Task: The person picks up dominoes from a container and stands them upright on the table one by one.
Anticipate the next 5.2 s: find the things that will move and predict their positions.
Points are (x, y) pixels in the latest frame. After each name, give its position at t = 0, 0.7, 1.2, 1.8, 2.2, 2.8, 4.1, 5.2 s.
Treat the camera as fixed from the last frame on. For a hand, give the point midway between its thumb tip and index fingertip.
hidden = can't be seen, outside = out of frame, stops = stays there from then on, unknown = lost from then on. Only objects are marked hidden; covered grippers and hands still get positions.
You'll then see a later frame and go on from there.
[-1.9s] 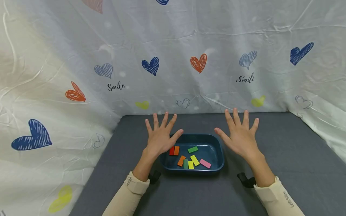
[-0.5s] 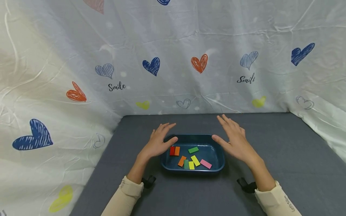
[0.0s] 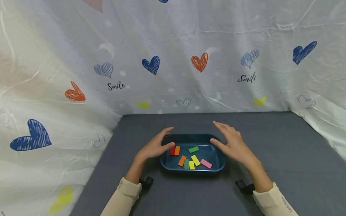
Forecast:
right hand: (211, 132) (205, 138) (201, 144) (195, 148) (192, 149) (190, 148) (190, 151) (191, 147)

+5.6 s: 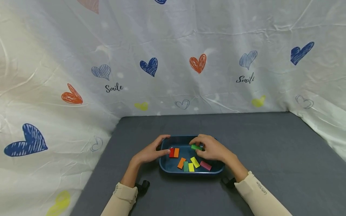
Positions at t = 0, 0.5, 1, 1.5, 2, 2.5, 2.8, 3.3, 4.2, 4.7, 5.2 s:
green domino: (196, 148) (200, 141) (206, 137) (215, 136) (226, 134) (234, 142) (233, 147) stops
right hand: (192, 148) (197, 142) (203, 139) (213, 137) (225, 136) (232, 141) (232, 147) (231, 148) (220, 140) (201, 145) (190, 153)

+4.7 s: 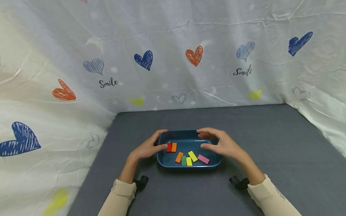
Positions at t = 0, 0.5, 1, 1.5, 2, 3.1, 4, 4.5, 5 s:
yellow domino: (192, 156) (192, 156) (192, 156) (192, 156) (191, 164) hidden (190, 165) stops
right hand: (198, 140) (188, 148) (187, 149) (187, 150) (182, 155) (181, 165) (185, 162) (186, 158) (187, 158)

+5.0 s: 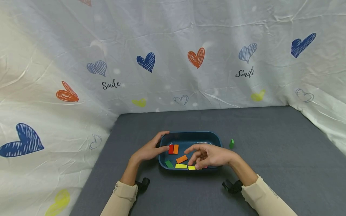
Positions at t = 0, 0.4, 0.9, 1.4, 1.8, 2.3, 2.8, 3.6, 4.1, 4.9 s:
yellow domino: (193, 168) (195, 167) (203, 156) (214, 148) (232, 141) (239, 142) (238, 144) stops
right hand: (189, 160) (191, 164) (198, 152) (210, 145) (229, 138) (238, 139) (237, 143) (236, 143) (237, 141) (212, 141)

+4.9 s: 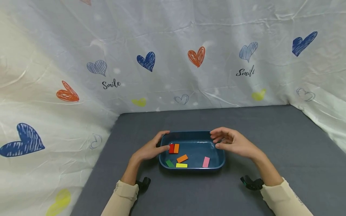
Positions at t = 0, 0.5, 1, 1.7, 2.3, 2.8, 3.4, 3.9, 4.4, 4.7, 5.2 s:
pink domino: (206, 162) (206, 162) (206, 162) (206, 162) (202, 161) (200, 163) (200, 164) (199, 165) (200, 166) (200, 167) (201, 169)
right hand: (212, 141) (197, 146) (194, 151) (192, 157) (188, 156) (187, 156) (192, 157) (192, 161) (194, 166) (195, 169) (196, 171)

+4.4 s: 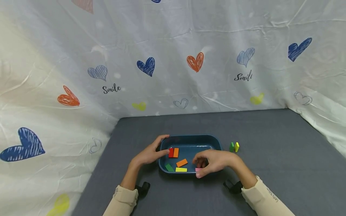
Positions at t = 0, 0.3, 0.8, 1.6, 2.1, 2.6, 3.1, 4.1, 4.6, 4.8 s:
pink domino: (200, 170) (200, 171) (200, 173) (200, 171) (202, 169) (213, 157) (239, 135) (243, 146) stops
right hand: (194, 170) (195, 173) (196, 175) (198, 170) (199, 169) (211, 159) (237, 138) (241, 146) stops

